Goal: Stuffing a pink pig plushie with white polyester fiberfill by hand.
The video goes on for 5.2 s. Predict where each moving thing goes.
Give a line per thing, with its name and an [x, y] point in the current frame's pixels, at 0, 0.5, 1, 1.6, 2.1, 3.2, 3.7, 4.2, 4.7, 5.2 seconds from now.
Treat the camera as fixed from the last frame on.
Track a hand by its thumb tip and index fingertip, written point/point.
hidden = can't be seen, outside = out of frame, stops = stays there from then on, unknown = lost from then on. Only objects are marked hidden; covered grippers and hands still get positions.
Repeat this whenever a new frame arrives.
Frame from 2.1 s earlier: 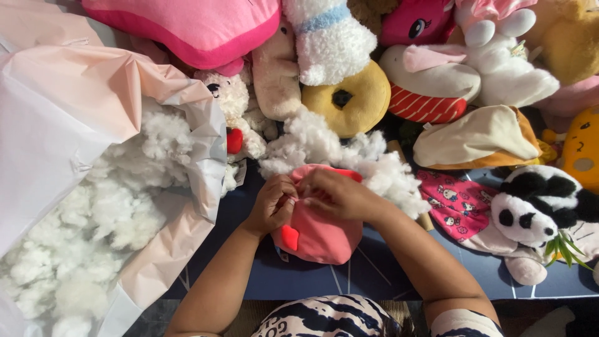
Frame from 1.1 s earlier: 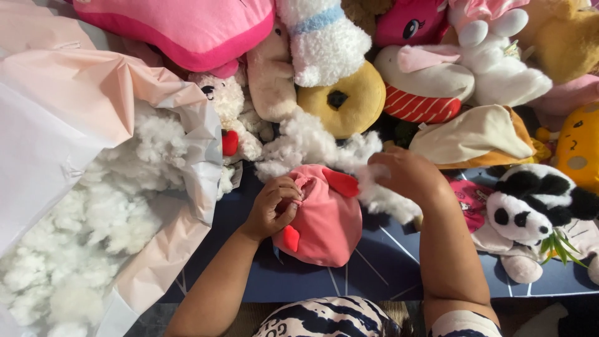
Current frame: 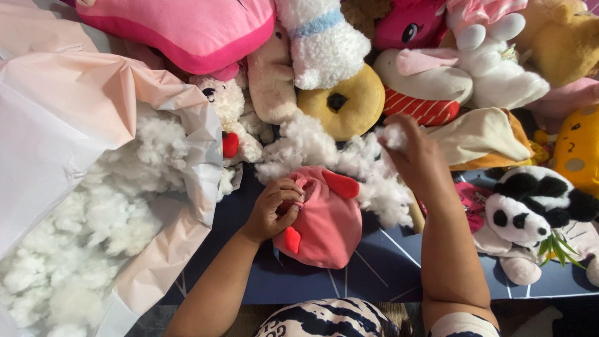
white fiberfill tuft: [391, 138] [304, 191] [302, 192] [298, 195] hidden hidden hidden hidden hidden hidden
large white fiberfill tuft: hidden hidden hidden hidden hidden [329, 178] [299, 181] [304, 181] [305, 178] [299, 179]
left hand: [301, 204]/[304, 200] [297, 206]/[298, 198] [293, 207]/[297, 201] [292, 202]/[294, 202] [299, 206]/[300, 206] [296, 204]/[297, 200] [289, 202]/[290, 201] [295, 211]/[294, 207] stops
right hand: [380, 147]/[384, 121] [314, 200]/[301, 187] [311, 202]/[308, 179] [293, 221]/[310, 211] [293, 233]/[320, 220] [337, 186]/[330, 165] [304, 207]/[308, 209] [304, 202]/[317, 173] [305, 216]/[307, 209] [299, 212]/[302, 210]

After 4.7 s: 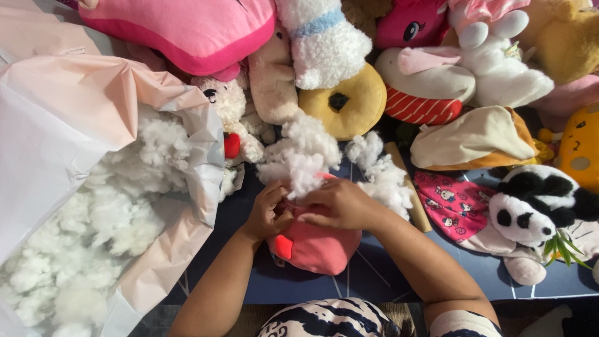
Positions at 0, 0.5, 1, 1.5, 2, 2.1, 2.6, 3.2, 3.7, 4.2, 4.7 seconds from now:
pink pig plushie: [315, 226] [315, 226] [315, 226] [315, 224] [317, 229] [317, 230] [312, 226] [312, 227] [317, 228] [315, 218] [318, 212]
large white fiberfill tuft: [303, 178] [297, 178] [304, 192] [299, 205] hidden hidden hidden hidden hidden hidden hidden
left hand: [289, 211]/[288, 207] [290, 208]/[292, 207] [291, 207]/[294, 203] [288, 206]/[287, 202] [293, 206]/[295, 206] [296, 209]/[297, 209] [282, 199]/[286, 198] [283, 203]/[284, 205] [296, 206]/[290, 209] [293, 220]/[291, 191] [285, 190]/[284, 179]
right hand: [303, 216]/[306, 208] [298, 212]/[301, 210] [307, 188]/[311, 173] [302, 200]/[290, 201] [304, 216]/[306, 213] [302, 218]/[300, 211] [299, 210]/[289, 210] [301, 248]/[293, 213] [301, 251]/[300, 217] [321, 186]/[313, 174] [321, 224]/[326, 207]

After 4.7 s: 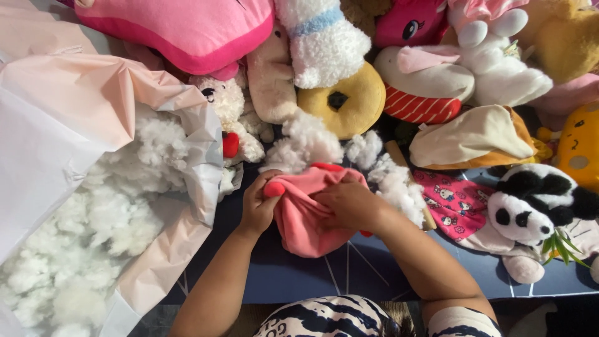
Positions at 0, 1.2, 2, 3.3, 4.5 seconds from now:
white fiberfill tuft: hidden hidden [393, 157] [301, 198] [305, 198]
left hand: [284, 189]/[283, 178] [288, 208]/[318, 194] [290, 218]/[310, 215] [306, 215]/[298, 209] [301, 216]/[294, 210]
right hand: [321, 223]/[325, 206] [365, 162]/[370, 133] [393, 164]/[389, 142] [301, 235]/[300, 177] [302, 217]/[289, 184]

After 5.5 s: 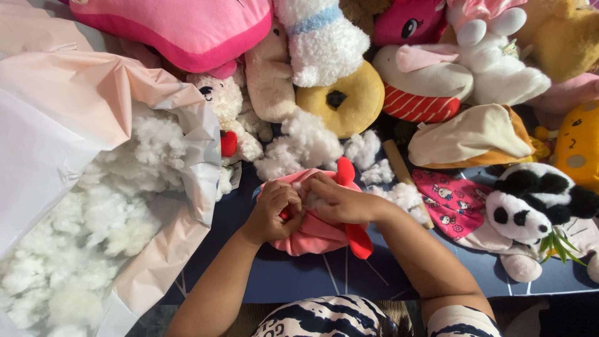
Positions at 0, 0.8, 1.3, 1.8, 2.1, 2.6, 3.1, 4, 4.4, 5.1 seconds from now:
round white fiberfill tuft: [361, 148] [361, 148] [361, 148] [361, 148] [361, 148] [361, 148] [361, 152] [299, 203] [304, 199] hidden
left hand: [302, 211]/[299, 210] [302, 209]/[291, 209] [295, 210]/[286, 212] [311, 219]/[301, 200] [314, 217]/[299, 214] [318, 229]/[300, 223] [313, 223]/[305, 214] [311, 218]/[304, 210] [316, 223]/[303, 209] [306, 226]/[299, 219]
right hand: [318, 209]/[307, 203] [304, 210]/[305, 205] [304, 229]/[305, 217] [314, 235]/[311, 205] [308, 225]/[317, 218] [296, 242]/[324, 232] [353, 160]/[361, 141] [304, 212]/[298, 203] [307, 212]/[323, 218] [293, 244]/[318, 228]

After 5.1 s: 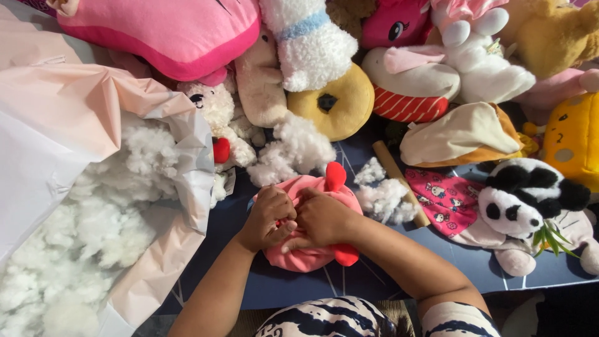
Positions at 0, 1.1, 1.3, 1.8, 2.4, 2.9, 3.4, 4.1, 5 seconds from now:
small white fiberfill tuft: [369, 171] [369, 171] [369, 171] [360, 175] [323, 173] [288, 207] hidden hidden hidden
left hand: [299, 228]/[292, 221] [298, 212]/[288, 218] [288, 205]/[281, 213] [289, 211]/[287, 214] [296, 213]/[292, 209] [288, 211]/[283, 211] [291, 210]/[284, 211] [298, 222]/[292, 217] [299, 223]/[292, 214]
right hand: [287, 246]/[311, 229] [286, 248]/[305, 228] [299, 222]/[295, 202] [362, 198]/[356, 165] [335, 186]/[321, 159] [302, 219]/[292, 210] [295, 225]/[291, 202] [301, 240]/[301, 218] [306, 228]/[304, 224]

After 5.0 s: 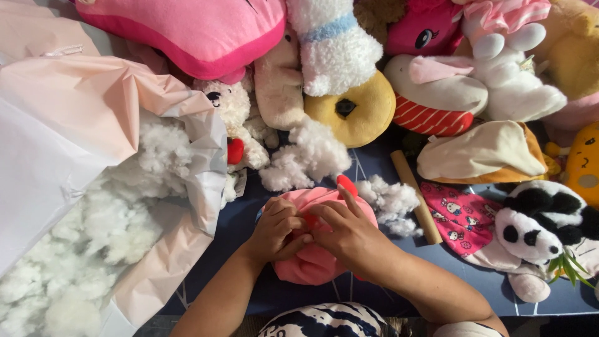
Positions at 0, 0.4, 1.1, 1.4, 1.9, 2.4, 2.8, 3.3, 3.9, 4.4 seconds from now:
white fiberfill tuft: [381, 193] [381, 193] [381, 193] [372, 209] [366, 201] [303, 219] [300, 243] hidden hidden hidden
white fiberfill tuft: [402, 222] [402, 222] [402, 222] [402, 222] [402, 222] [402, 222] [402, 222] [402, 222] [395, 220] [328, 218]
left hand: [312, 236]/[306, 227] [308, 233]/[305, 227] [312, 246]/[308, 222] [316, 249]/[307, 221] [314, 238]/[302, 222] [301, 234]/[289, 230] [313, 238]/[303, 233] [307, 231]/[294, 230] [306, 232]/[298, 225] [299, 229]/[300, 223]
right hand: [320, 244]/[318, 239] [315, 232]/[308, 235] [361, 192]/[361, 165] [360, 200]/[350, 185] [343, 192]/[344, 176] [305, 222]/[305, 213] [307, 238]/[307, 243] [289, 264]/[315, 246] [384, 198]/[375, 190] [320, 227]/[318, 226]

